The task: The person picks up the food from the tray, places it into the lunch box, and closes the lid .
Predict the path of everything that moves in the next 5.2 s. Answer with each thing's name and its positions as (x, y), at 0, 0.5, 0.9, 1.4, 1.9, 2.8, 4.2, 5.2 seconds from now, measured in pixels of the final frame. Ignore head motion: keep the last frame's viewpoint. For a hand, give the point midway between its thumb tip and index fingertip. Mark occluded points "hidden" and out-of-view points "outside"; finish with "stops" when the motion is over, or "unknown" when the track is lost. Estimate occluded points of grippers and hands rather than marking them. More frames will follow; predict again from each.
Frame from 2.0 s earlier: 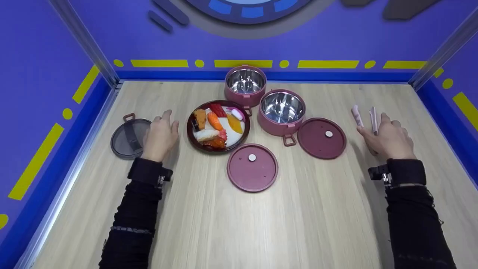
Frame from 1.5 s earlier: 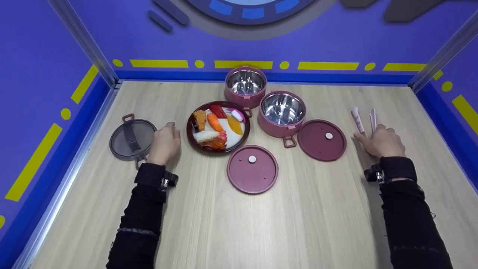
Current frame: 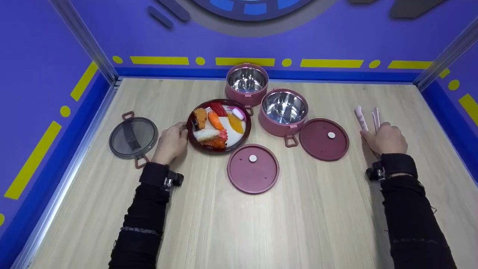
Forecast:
pink tongs: (369, 124) (368, 123) (368, 122) (368, 121) (369, 118) (369, 117) (340, 99) (271, 124)
right hand: (372, 137) (371, 137) (372, 135) (374, 133) (376, 129) (375, 125) (344, 109) (279, 134)

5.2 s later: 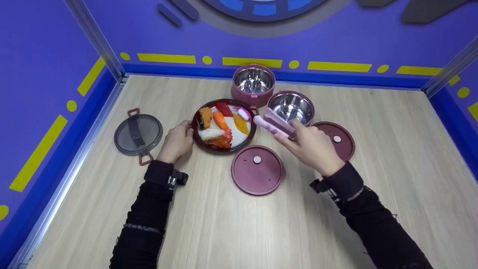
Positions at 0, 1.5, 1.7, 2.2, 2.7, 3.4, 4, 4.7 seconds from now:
pink tongs: (277, 126) (238, 146) (238, 146) (238, 145) (239, 145) (242, 144) (250, 140) (276, 129)
brown toy chicken drumstick: (220, 143) (220, 143) (220, 143) (221, 141) (221, 141) (223, 139) (230, 135) (256, 123)
left hand: (197, 128) (196, 128) (196, 128) (196, 128) (196, 128) (195, 123) (212, 110) (240, 105)
right hand: (285, 136) (247, 155) (246, 154) (248, 154) (250, 154) (253, 152) (260, 148) (286, 141)

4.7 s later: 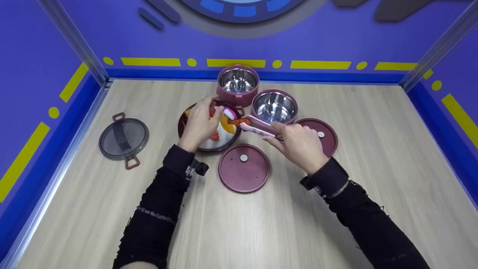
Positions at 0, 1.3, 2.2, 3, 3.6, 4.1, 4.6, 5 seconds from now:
pink tongs: (260, 127) (296, 112) (290, 111) (286, 110) (287, 110) (288, 109) (287, 107) (283, 106)
brown toy chicken drumstick: (241, 122) (279, 105) (275, 105) (274, 106) (277, 110) stops
left hand: (224, 105) (258, 107) stops
right hand: (271, 138) (304, 124) (298, 120) (299, 118) (297, 120) (297, 118) (296, 116) (292, 115)

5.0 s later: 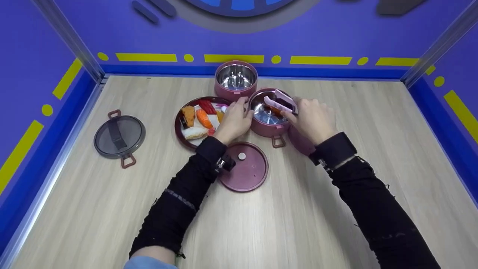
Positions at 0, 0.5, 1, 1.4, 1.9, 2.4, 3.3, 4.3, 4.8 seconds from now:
pink tongs: (282, 103) (277, 103) (267, 108) (254, 114) (235, 121) (220, 130) (207, 135) stops
left hand: (253, 107) (241, 105) (217, 105) (195, 107) (175, 116) (175, 122) (178, 125) stops
right hand: (291, 113) (286, 112) (275, 114) (262, 120) (245, 128) (228, 136) (216, 140) stops

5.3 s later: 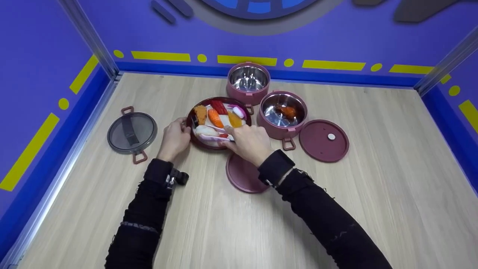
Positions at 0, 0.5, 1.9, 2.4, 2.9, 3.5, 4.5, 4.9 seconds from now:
pink tongs: (217, 134) (216, 133) (228, 124) (235, 120) (243, 117) (254, 114) (280, 111) (289, 111)
white shrimp sushi with red tail: (209, 132) (209, 130) (218, 121) (225, 116) (232, 112) (244, 108) (270, 103) (278, 104)
left hand: (191, 125) (191, 125) (192, 123) (198, 117) (205, 114) (220, 111) (249, 111) (261, 113)
right hand: (227, 140) (227, 139) (236, 131) (244, 129) (252, 124) (262, 120) (286, 116) (296, 116)

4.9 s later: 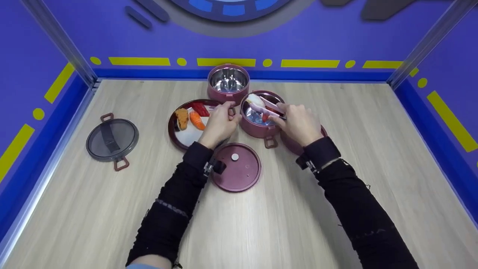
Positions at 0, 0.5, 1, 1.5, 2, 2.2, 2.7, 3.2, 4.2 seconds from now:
white shrimp sushi with red tail: (257, 103) (260, 105) (260, 109) (258, 111) (258, 112) stops
right hand: (275, 114) (279, 121) (278, 122) (277, 123) (276, 123) (276, 123) (276, 124) (276, 124) (279, 112)

